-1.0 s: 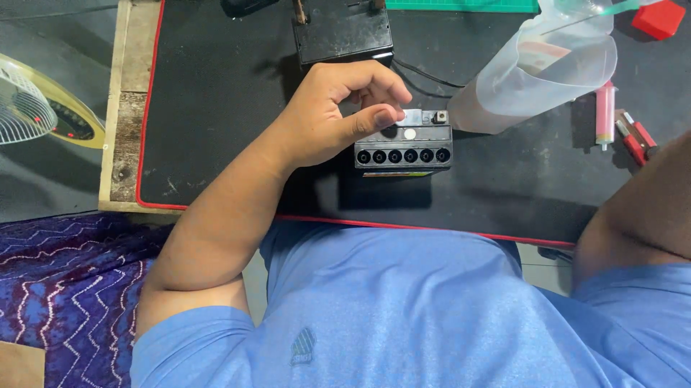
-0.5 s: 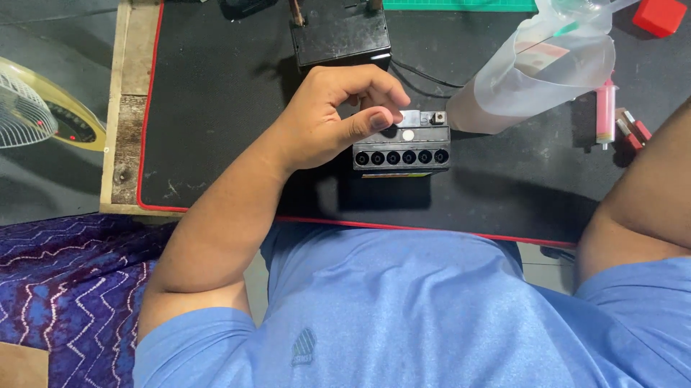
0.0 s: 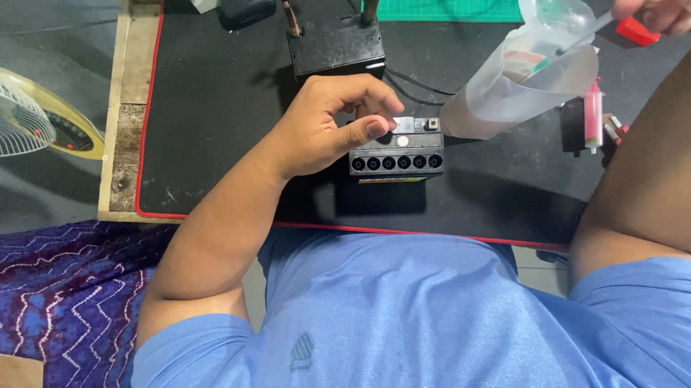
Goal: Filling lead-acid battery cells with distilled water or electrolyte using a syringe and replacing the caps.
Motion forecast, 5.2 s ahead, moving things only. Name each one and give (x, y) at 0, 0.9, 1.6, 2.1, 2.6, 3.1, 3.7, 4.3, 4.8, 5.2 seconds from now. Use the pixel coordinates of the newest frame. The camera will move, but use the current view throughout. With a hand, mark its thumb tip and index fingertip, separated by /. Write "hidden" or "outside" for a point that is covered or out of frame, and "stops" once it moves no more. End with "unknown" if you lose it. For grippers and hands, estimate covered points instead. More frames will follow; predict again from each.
clear syringe with green needle hub: (592, 29) outside (510, 140) (499, 141) (461, 134) (455, 136) (424, 134) stops
left hand: (388, 123)/(399, 115) (391, 133)/(378, 122) (390, 181)/(417, 111) (399, 190)/(435, 119) (399, 119)/(440, 117) (410, 116)/(430, 131) (414, 165)/(408, 146) (415, 165)/(409, 149) (415, 166)/(407, 150) (417, 166)/(413, 147)
right hand: (650, 4)/(618, 27) outside (543, 149)/(532, 139) (517, 153)/(497, 128) (477, 144)/(465, 128) (473, 136)/(459, 130) (432, 139)/(435, 133) (436, 128)/(426, 129) (434, 124)/(428, 125) (437, 116)/(444, 113)

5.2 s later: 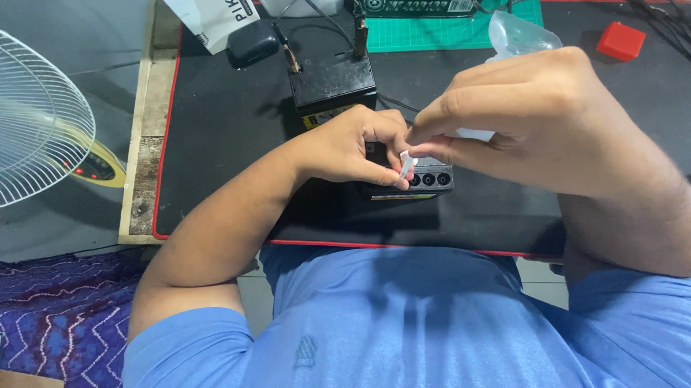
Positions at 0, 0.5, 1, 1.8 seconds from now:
right hand: (411, 147)/(417, 144) (422, 132)/(427, 131) (425, 118)/(447, 119) (424, 164)/(408, 71)

